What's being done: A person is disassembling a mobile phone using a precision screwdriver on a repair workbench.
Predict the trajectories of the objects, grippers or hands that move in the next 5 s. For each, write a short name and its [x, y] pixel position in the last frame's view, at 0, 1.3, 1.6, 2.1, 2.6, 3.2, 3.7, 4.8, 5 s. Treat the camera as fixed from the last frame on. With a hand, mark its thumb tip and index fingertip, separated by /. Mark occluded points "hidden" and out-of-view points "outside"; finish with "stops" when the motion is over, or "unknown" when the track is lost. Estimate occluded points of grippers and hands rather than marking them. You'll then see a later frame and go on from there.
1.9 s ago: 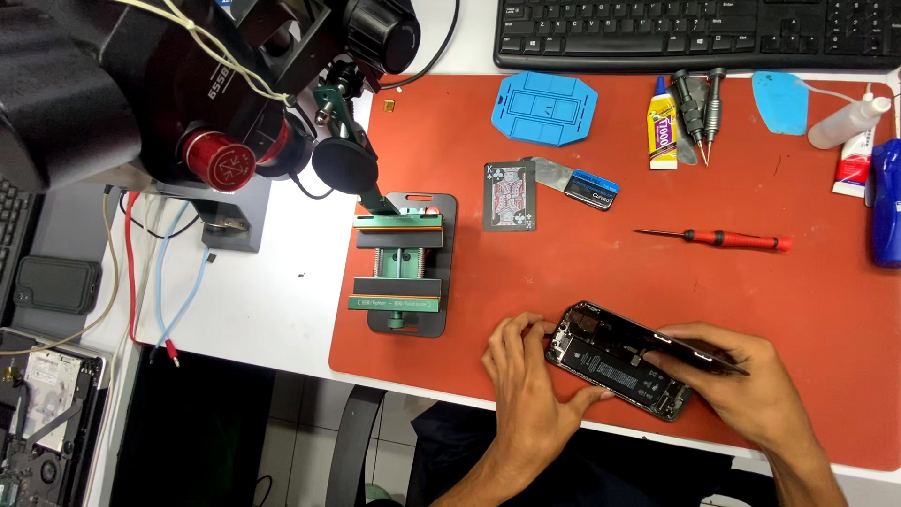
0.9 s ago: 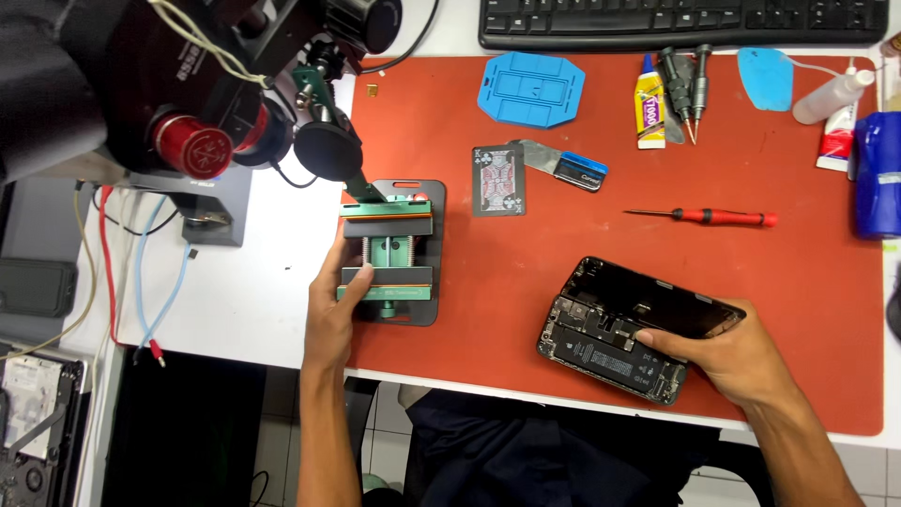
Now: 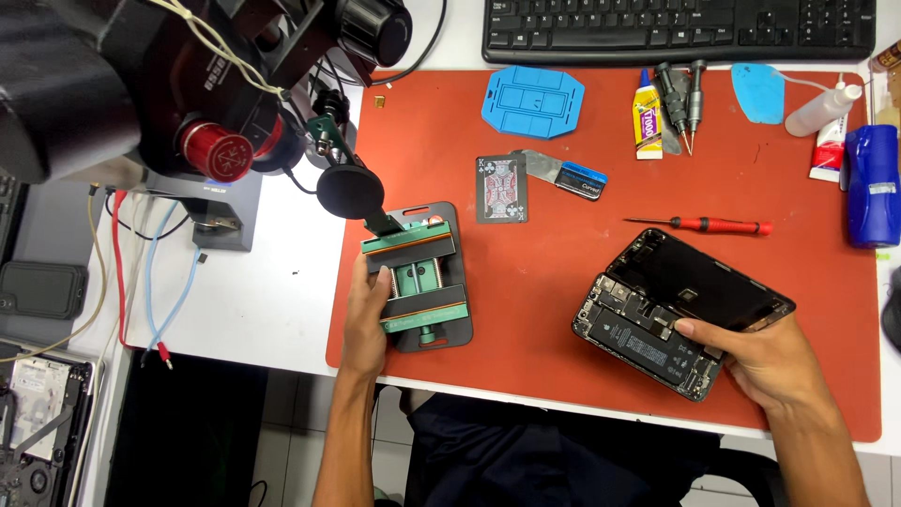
opened black smartphone: [666, 315] [672, 310] [633, 310] [603, 306] [596, 302] [590, 301] [589, 299] [588, 287] [590, 288]
green phone clamp with suction cup: [414, 273] [570, 284] stops
left hand: [387, 271]/[399, 245] [532, 271]/[534, 237] [531, 293]/[520, 253] [529, 277]/[534, 269] [523, 273]/[528, 267] [515, 269]/[519, 263] [516, 267]/[520, 266] [517, 265]/[522, 261] [518, 265]/[520, 258]
right hand: [679, 324]/[683, 281] [687, 317]/[687, 284] [650, 315]/[648, 291] [613, 308]/[619, 289] [631, 288]/[644, 262] [628, 274]/[641, 259] [629, 273]/[641, 258] [637, 288]/[646, 258] [639, 288]/[645, 263]

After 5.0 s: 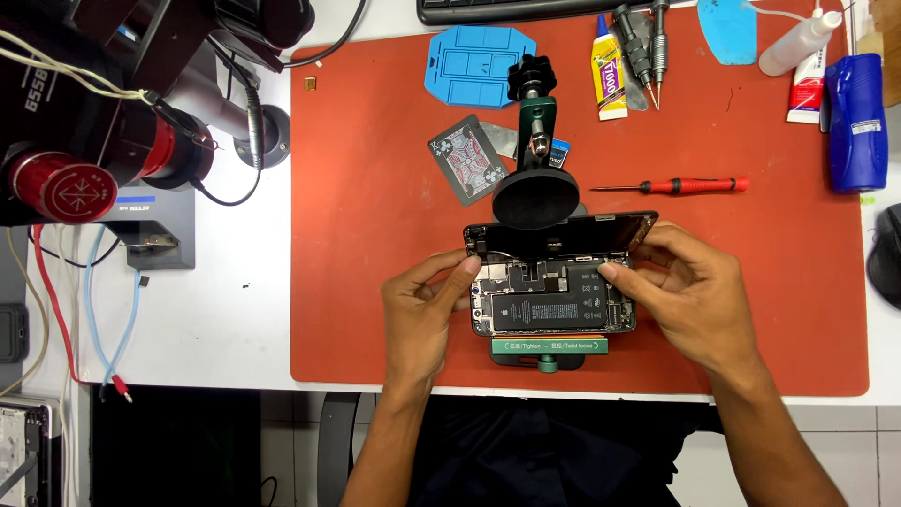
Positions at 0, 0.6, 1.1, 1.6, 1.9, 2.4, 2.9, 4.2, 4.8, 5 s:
opened black smartphone: [555, 277] [549, 274] [538, 272] [537, 277] [535, 278] [537, 282] [536, 276] stops
left hand: [475, 261]/[477, 251] [471, 262]/[474, 254] [459, 261]/[466, 256] [459, 264]/[465, 258] [462, 262]/[465, 252] [459, 263]/[459, 251] [461, 260]/[458, 245] [452, 261]/[446, 235] [423, 268]/[435, 250] [416, 267]/[434, 253]
right hand: [608, 271]/[612, 243] [599, 272]/[608, 248] [598, 264]/[601, 254] [597, 259]/[599, 255] [599, 254]/[599, 244] [596, 254]/[596, 246] [596, 256]/[597, 244] [622, 254]/[625, 225] [783, 165]/[772, 178] [779, 104]/[776, 120]

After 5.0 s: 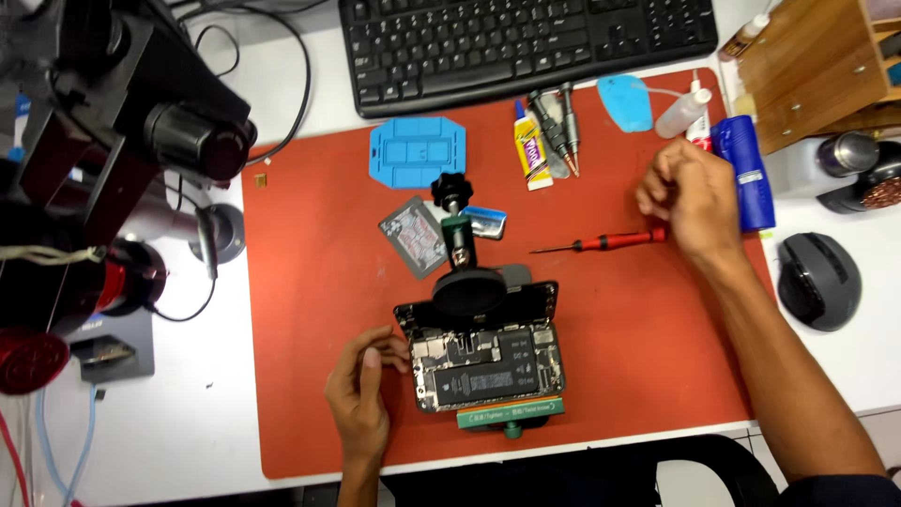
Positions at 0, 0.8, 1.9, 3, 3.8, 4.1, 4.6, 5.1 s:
silver precision screwdriver: [570, 124] [568, 127] [634, 124] [644, 277] [636, 298] [608, 313] [540, 334] [530, 327]
left hand: [375, 352]/[392, 333] [369, 350]/[393, 343] [375, 351]/[397, 344] [400, 347]/[398, 315] [413, 331]/[404, 331] stops
right hand: [671, 171]/[671, 185] [563, 113]/[577, 119] [601, 128]/[606, 107] [619, 306]/[699, 236] [612, 325]/[692, 275] [589, 347]/[655, 299] [521, 355]/[573, 322] [512, 354]/[552, 310]

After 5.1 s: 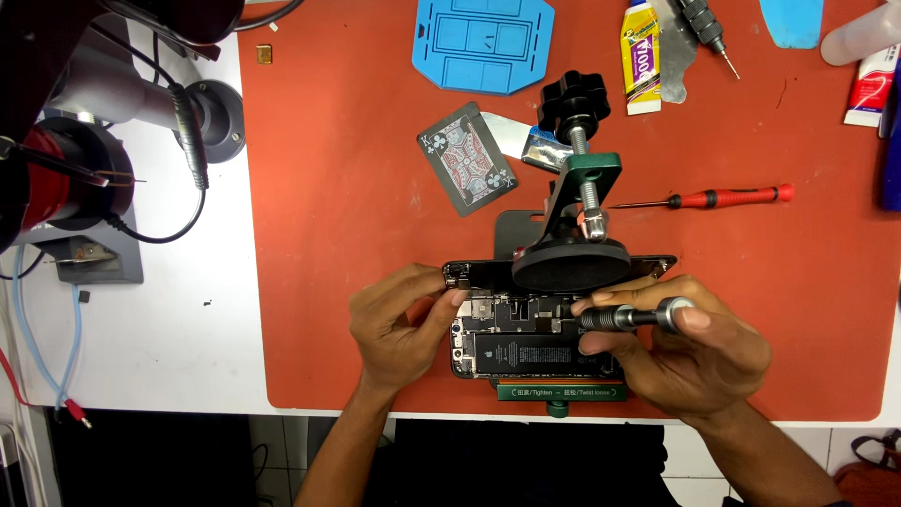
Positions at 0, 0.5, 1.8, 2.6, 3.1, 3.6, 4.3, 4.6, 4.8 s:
silver precision screwdriver: [628, 318] [605, 344] [606, 344] [615, 340] [612, 352] [616, 351] [620, 351] [622, 344] [622, 341]
left hand: [461, 287]/[452, 287] [460, 288]/[451, 288] [460, 285]/[453, 291] [461, 285]/[451, 293] [460, 285]/[455, 286] [459, 286]/[452, 289] [418, 291]/[443, 275] stops
right hand: [586, 339]/[690, 315] [551, 358]/[634, 361] [611, 345]/[638, 362] [598, 348]/[658, 361] [595, 358]/[652, 383] [618, 356]/[660, 376] [620, 347]/[660, 376] [588, 351]/[658, 360] [590, 350]/[660, 354]

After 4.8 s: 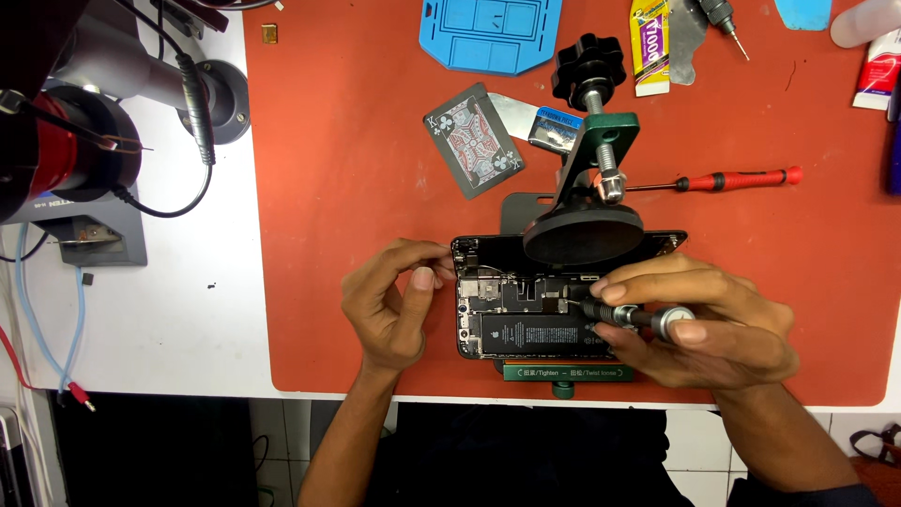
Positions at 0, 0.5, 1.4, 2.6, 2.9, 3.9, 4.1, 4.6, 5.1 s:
silver precision screwdriver: [632, 317] [668, 299] [694, 299] [684, 53] [569, 5] [808, 149] [839, 234] [792, 375] [723, 370]
blue octagonal screw tray: [489, 21] [489, 21] [489, 21] [489, 21] [492, 20] [707, 132] [740, 198] [731, 319] [708, 315]
left hand: [424, 269]/[445, 254] [431, 313]/[429, 297] [587, 333]/[581, 334] [527, 354]/[519, 348] [512, 381]/[505, 374] [522, 386]/[513, 375] [514, 383]/[508, 375] [509, 391]/[504, 388] [678, 454]/[674, 445]
right hand: [599, 329]/[672, 327] [638, 327]/[753, 292] [670, 333]/[793, 274] [628, 82]/[634, 70] [535, 68]/outside [688, 198]/[768, 90] [713, 258]/[789, 168] [693, 365]/[803, 312] [633, 371]/[764, 352]

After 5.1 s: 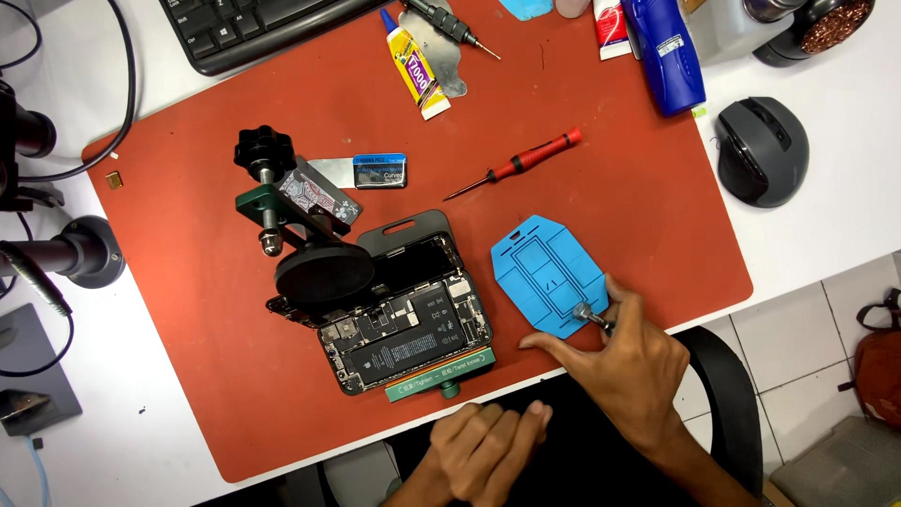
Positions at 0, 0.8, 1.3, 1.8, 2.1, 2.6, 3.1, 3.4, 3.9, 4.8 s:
silver precision screwdriver: [593, 317] [637, 359] [656, 310] [634, 314] [643, 313] [579, 336] [595, 332] [607, 328] [589, 352] [639, 281]
left hand: [545, 411]/[536, 404] [565, 375]/[568, 371] [591, 329]/[593, 308] [579, 351]/[565, 320] [584, 380]/[575, 355] [554, 399]/[553, 391] [553, 397]/[550, 393] [550, 399]/[547, 395] [549, 399]/[545, 392] [407, 433]/[400, 411]
right hand: [523, 346]/[620, 288] [577, 384]/[572, 376] [611, 319]/[600, 325] [579, 321]/[568, 329] [592, 306]/[587, 319] [544, 317]/[548, 306] [553, 323]/[551, 300] [560, 319]/[556, 300] [546, 328]/[551, 309] [630, 295]/[682, 226]

